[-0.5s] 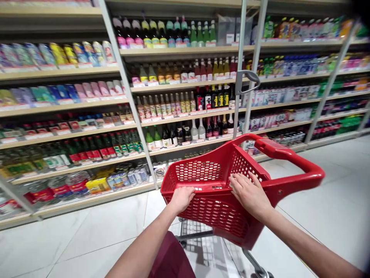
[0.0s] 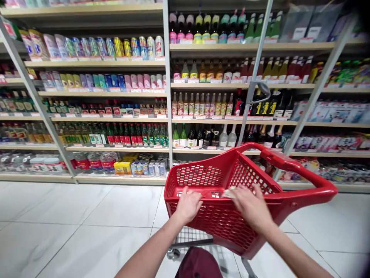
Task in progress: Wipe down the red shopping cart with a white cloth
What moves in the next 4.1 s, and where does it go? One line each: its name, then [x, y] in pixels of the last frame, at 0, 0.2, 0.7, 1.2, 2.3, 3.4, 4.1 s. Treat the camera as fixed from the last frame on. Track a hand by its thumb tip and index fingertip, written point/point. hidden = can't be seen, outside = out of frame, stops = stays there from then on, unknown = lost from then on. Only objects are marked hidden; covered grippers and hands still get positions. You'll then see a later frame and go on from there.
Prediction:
white cloth: [230, 192] [222, 185] [183, 190] [173, 195] [236, 181] [241, 188] [205, 194]
red shopping cart: [230, 202] [220, 194] [217, 194] [218, 194] [215, 192] [218, 194] [230, 198]
left hand: [200, 202]/[200, 201] [188, 195]/[189, 195] [170, 203]/[172, 192] [163, 207]/[169, 198] [165, 205]/[169, 201] [168, 202]/[173, 197] [201, 187]/[201, 183]
right hand: [236, 198]/[231, 191] [224, 190]/[220, 185] [190, 193]/[187, 187] [183, 204]/[178, 198] [229, 183]/[225, 179] [241, 180]/[239, 179] [216, 188]/[208, 183]

